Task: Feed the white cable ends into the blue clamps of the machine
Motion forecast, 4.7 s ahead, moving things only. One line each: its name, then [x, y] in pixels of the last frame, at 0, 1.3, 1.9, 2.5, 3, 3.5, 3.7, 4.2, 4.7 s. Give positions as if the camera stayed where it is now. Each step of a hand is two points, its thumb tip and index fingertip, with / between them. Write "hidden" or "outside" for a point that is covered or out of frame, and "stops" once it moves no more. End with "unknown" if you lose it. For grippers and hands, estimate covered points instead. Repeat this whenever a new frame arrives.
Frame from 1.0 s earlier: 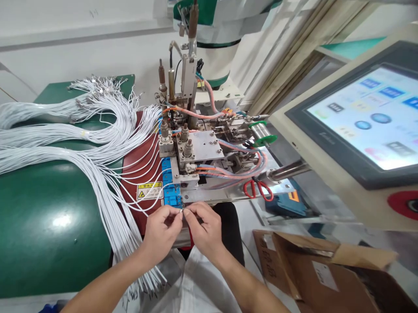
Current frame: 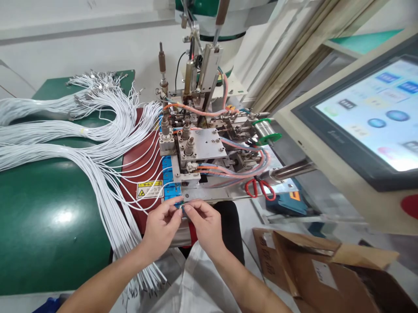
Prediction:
white cable: [179, 208] [174, 202] [174, 202] [170, 195] [167, 184] stops
white cable: hidden hidden hidden hidden [150, 240] [179, 217] [179, 219] [181, 215] [180, 210]
left hand: [179, 211]/[181, 199] [165, 205]/[173, 203] [163, 210]/[171, 208] [162, 211]/[170, 202] [150, 252]/[147, 259] [174, 221]/[179, 217] [187, 222]/[189, 211] [184, 215]/[188, 218] [182, 210]/[183, 211]
right hand: [187, 206]/[185, 210] [187, 197]/[185, 200] [189, 192]/[188, 202] [197, 191]/[193, 198] [206, 199]/[200, 210] [200, 218]/[193, 215] [192, 212]/[190, 217] [191, 212]/[189, 217] [189, 208]/[187, 212]

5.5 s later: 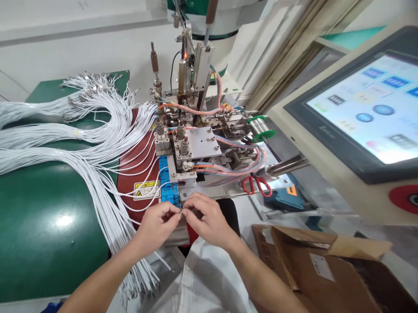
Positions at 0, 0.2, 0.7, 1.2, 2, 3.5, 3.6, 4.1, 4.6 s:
white cable: [178, 213] [177, 209] [176, 208] [169, 203] [168, 202] [164, 184] stops
left hand: [180, 214]/[181, 218] [178, 209]/[178, 213] [178, 210]/[179, 207] [163, 206]/[169, 204] [162, 205]/[168, 205] [185, 213]/[189, 200] [185, 212]/[191, 205] [183, 211]/[188, 213] [180, 208]/[183, 213]
right hand: [188, 210]/[185, 216] [185, 209]/[182, 215] [184, 205]/[184, 210] [185, 199]/[184, 203] [183, 193]/[186, 205] [196, 204]/[193, 206] [194, 204]/[191, 206] [192, 209]/[188, 210] [188, 205]/[186, 210]

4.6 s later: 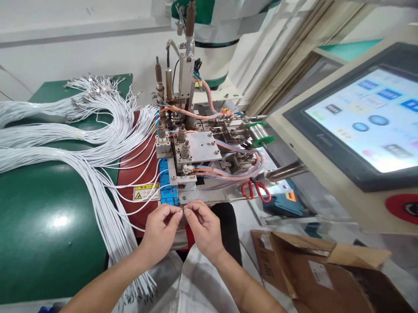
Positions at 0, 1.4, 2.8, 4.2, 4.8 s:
white cable: [179, 210] [179, 211] [177, 210] [170, 201] [170, 203]
left hand: [179, 211]/[182, 216] [179, 214]/[182, 204] [177, 210]/[180, 203] [161, 202]/[171, 203] [161, 203]/[168, 204]
right hand: [188, 209]/[185, 213] [186, 208]/[185, 212] [185, 207]/[184, 213] [184, 201]/[183, 207] [183, 198]/[183, 202]

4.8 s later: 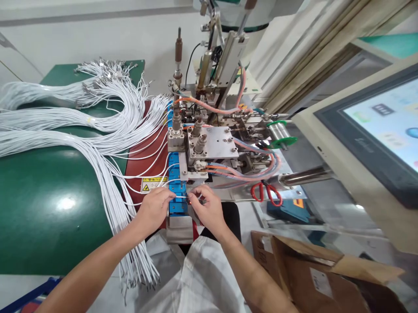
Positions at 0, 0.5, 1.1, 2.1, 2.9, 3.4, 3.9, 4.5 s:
white cable: [178, 197] [178, 197] [179, 198] [176, 194] [173, 181] stops
white cable: hidden hidden hidden hidden [172, 230] [195, 214] [191, 216] [189, 209]
left hand: [169, 196]/[176, 198] [169, 197]/[177, 199] [169, 200]/[177, 199] [168, 206]/[177, 198] [167, 226]/[165, 232] [191, 217]/[198, 208] [195, 218]/[193, 219] [189, 212]/[194, 208]
right hand: [191, 194]/[191, 198] [192, 194]/[191, 199] [193, 196]/[191, 199] [205, 191]/[199, 199] [218, 206]/[212, 216] [205, 211]/[201, 209] [202, 214]/[197, 218] [210, 205]/[202, 205]

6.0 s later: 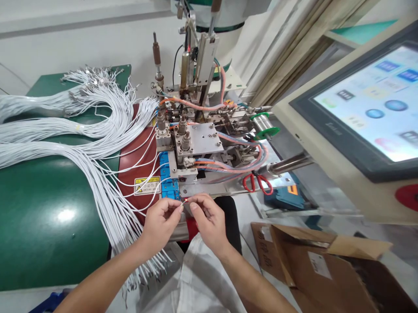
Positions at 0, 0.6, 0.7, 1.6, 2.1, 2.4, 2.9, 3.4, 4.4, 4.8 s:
white cable: [180, 204] [179, 205] [178, 204] [170, 197] [170, 197] [170, 197] [170, 196] [172, 196] [171, 198] [168, 197]
left hand: [180, 207]/[181, 208] [180, 206]/[181, 198] [178, 205]/[177, 193] [164, 197]/[169, 198] [164, 200]/[169, 199] [164, 200]/[169, 199] [162, 200]/[170, 199] [160, 202]/[172, 194] [160, 203]/[177, 194] [153, 211]/[168, 201]
right hand: [191, 204]/[187, 206] [188, 205]/[186, 206] [188, 201]/[186, 205] [184, 192]/[184, 198] [183, 188]/[188, 200] [184, 188]/[188, 200] [183, 189]/[186, 200] [185, 188]/[187, 199] [183, 189]/[183, 199] [197, 186]/[193, 195]

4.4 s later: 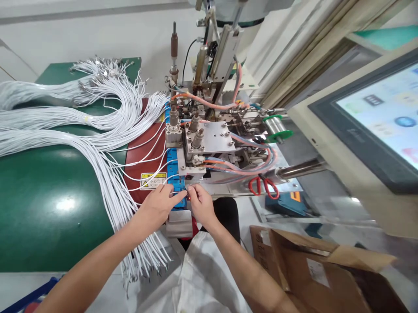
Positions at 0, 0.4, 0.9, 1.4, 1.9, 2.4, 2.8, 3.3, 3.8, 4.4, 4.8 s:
white cable: [178, 194] [176, 193] [172, 175] stops
white cable: hidden hidden hidden [195, 211] [193, 209] [190, 206] [188, 204] [186, 204] [185, 204] [185, 204] [176, 193]
left hand: [166, 199]/[184, 191] [159, 206]/[174, 197] [154, 237]/[150, 238] [189, 214]/[197, 206] [192, 211]/[193, 201] [190, 211]/[194, 208] [187, 206]/[189, 206] [185, 203]/[187, 208] [185, 205]/[186, 207] [185, 204]/[181, 194] [168, 194]/[174, 194]
right hand: [189, 186]/[189, 196] [205, 184]/[200, 193] [215, 186]/[211, 197] [215, 209]/[206, 206] [202, 209]/[197, 207] [198, 200]/[198, 208] [195, 203]/[193, 206] [193, 202]/[190, 204] [193, 205]/[189, 211] [192, 202]/[191, 206] [192, 192]/[189, 196]

